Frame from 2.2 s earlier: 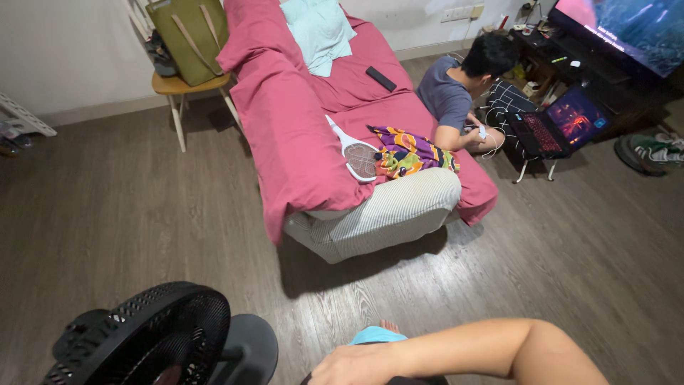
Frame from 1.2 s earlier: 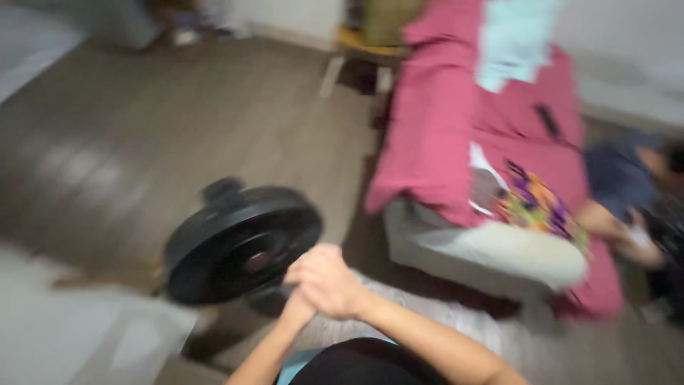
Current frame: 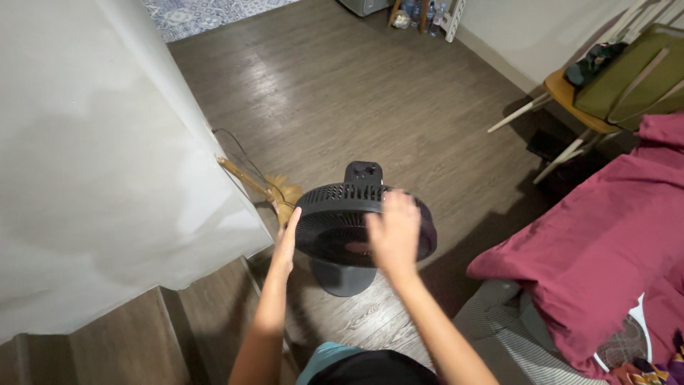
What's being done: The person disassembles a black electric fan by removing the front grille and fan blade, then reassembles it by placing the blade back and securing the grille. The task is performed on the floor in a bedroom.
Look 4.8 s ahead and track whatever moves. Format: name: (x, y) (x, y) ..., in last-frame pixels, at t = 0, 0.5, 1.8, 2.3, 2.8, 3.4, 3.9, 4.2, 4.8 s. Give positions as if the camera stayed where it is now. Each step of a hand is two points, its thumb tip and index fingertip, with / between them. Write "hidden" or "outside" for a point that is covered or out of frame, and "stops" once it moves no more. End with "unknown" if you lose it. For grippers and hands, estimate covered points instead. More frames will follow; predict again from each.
black pedestal fan with rear guard: (363, 201) (360, 203) (353, 201) (349, 202) (350, 202) (350, 200) (355, 192) (353, 195) (350, 198)
left hand: (296, 211)/(296, 209) (287, 218)/(292, 226) (326, 200)/(320, 180) (351, 195)/(341, 182) (351, 191)/(341, 180) (353, 188)/(344, 181) (290, 178)/(284, 177) (312, 198)/(292, 176) (369, 200)/(362, 190)
right hand: (371, 220)/(386, 199) (441, 239)/(427, 251) (376, 229)/(382, 211) (371, 216)/(367, 206) (367, 209)/(367, 203) (371, 212)/(369, 202) (420, 209)/(431, 205) (385, 230)/(392, 209) (380, 225)/(381, 210)

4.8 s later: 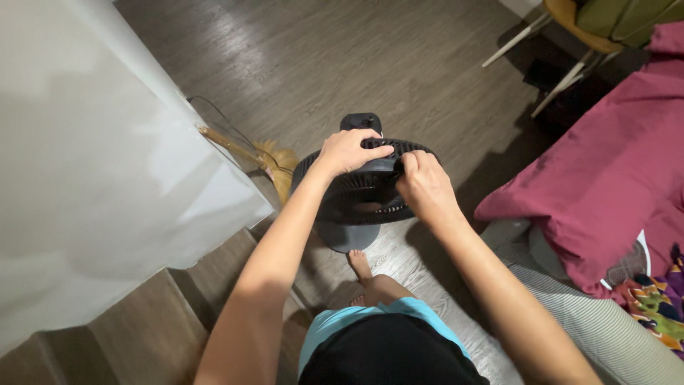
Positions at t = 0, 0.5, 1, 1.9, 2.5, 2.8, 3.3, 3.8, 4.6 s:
black round front fan grille: (368, 199) (367, 200) (371, 201) (370, 198) (372, 208) (372, 216) (377, 222) (437, 240) (478, 289)
black pedestal fan with rear guard: (367, 153) (365, 152) (373, 156) (372, 155) (376, 153) (377, 153) (362, 171) stops
left hand: (391, 152)/(379, 142) (392, 147)/(377, 138) (391, 155)/(363, 160) (392, 147)/(365, 157) (395, 143)/(367, 150) (400, 145)/(370, 153) (368, 228)/(366, 202) (358, 236)/(360, 220) (424, 242)/(429, 234)
right hand: (405, 177)/(406, 161) (407, 181)/(403, 157) (372, 191)/(380, 162) (379, 174)/(383, 158) (373, 188)/(380, 176) (377, 199)/(382, 183) (396, 232)/(393, 213) (553, 211)/(532, 220) (494, 304)/(512, 311)

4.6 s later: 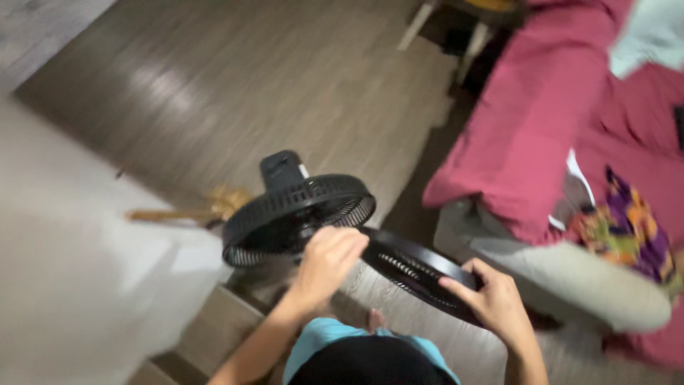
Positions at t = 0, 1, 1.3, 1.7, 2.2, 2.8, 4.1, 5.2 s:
black round front fan grille: (419, 276) (452, 361) (440, 355) (439, 361) (422, 346) stops
black fan blade: (302, 227) (302, 227) (302, 227) (302, 227) (302, 227) (302, 227) (332, 286) (335, 288)
small black blade cap nut: (307, 233) (307, 233) (307, 233) (307, 233) (307, 233) (307, 233) (335, 293) (340, 293)
left hand: (359, 253)/(361, 243) (439, 342)/(439, 326) (420, 346)/(420, 341) (424, 329)/(423, 326) (417, 306)/(415, 310) (379, 370)/(374, 367) (328, 288)/(326, 283) (328, 285)/(326, 282)
right hand: (444, 279)/(462, 279) (427, 363)/(433, 357) (413, 351)/(415, 350) (405, 361)/(406, 362) (441, 324)/(437, 324) (377, 308)/(370, 315) (334, 288)/(334, 291) (331, 294)/(341, 289)

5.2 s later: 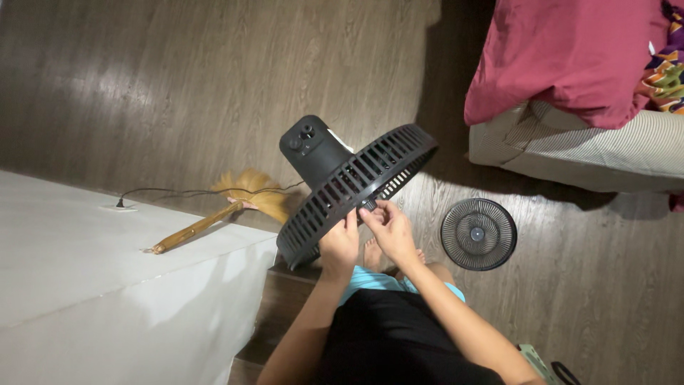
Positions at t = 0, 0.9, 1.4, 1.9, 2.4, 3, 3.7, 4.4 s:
right hand: (361, 215)/(372, 204) (369, 217)/(379, 197) (372, 204)/(370, 206) (378, 199)/(366, 207) (370, 217)/(384, 196) (378, 202)/(382, 198) (392, 200)/(389, 197) (394, 199)/(389, 198)

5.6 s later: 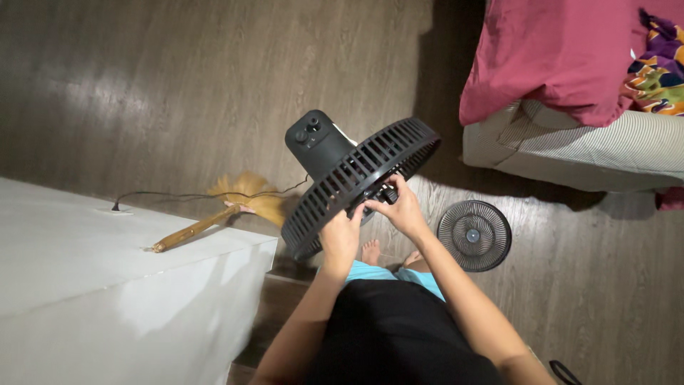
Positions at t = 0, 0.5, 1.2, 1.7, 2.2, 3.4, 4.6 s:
black fan blade: (369, 201) (369, 199) (367, 197) (365, 213) (364, 214) (378, 210) (522, 260)
black pedestal fan with rear guard: (352, 176) (352, 176) (352, 176) (352, 176) (344, 179) (339, 172) (360, 177)
left hand: (363, 205)/(346, 196) (363, 202)/(352, 197) (362, 205)/(350, 199) (359, 243)/(349, 225) (378, 185)/(387, 144) (363, 179)/(381, 139) (485, 206)/(479, 205)
right hand: (368, 204)/(382, 185) (369, 204)/(370, 189) (366, 206)/(369, 189) (364, 226)/(396, 192) (351, 215)/(378, 178) (372, 229)/(393, 189) (514, 268)/(559, 262)

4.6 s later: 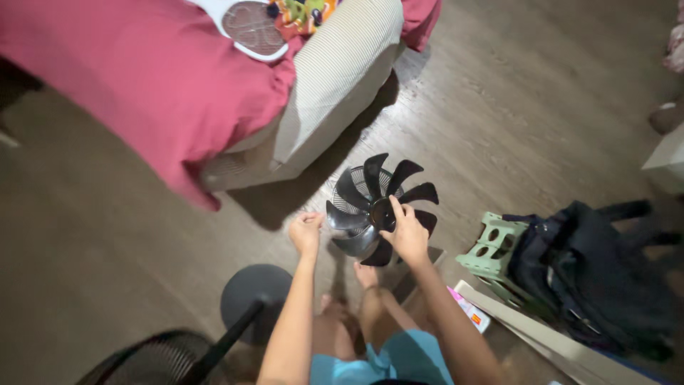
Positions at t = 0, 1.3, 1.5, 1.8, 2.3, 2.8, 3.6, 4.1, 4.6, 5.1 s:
black fan blade: (383, 211) (367, 194) (367, 194) (367, 195) (359, 237) stops
black pedestal fan with rear guard: (150, 364) (150, 364) (150, 364) (150, 364) (150, 364) (150, 364) outside outside stops
left hand: (319, 213)/(317, 215) (360, 209)/(362, 199) (359, 207)/(366, 197) (359, 210)/(366, 199) (306, 247)/(312, 248) (281, 365)/(276, 354) outside outside outside outside
right hand: (381, 234)/(392, 195) (363, 198)/(369, 186) (361, 196)/(370, 188) (360, 199)/(369, 186) (279, 265)/(276, 268) outside outside outside outside outside

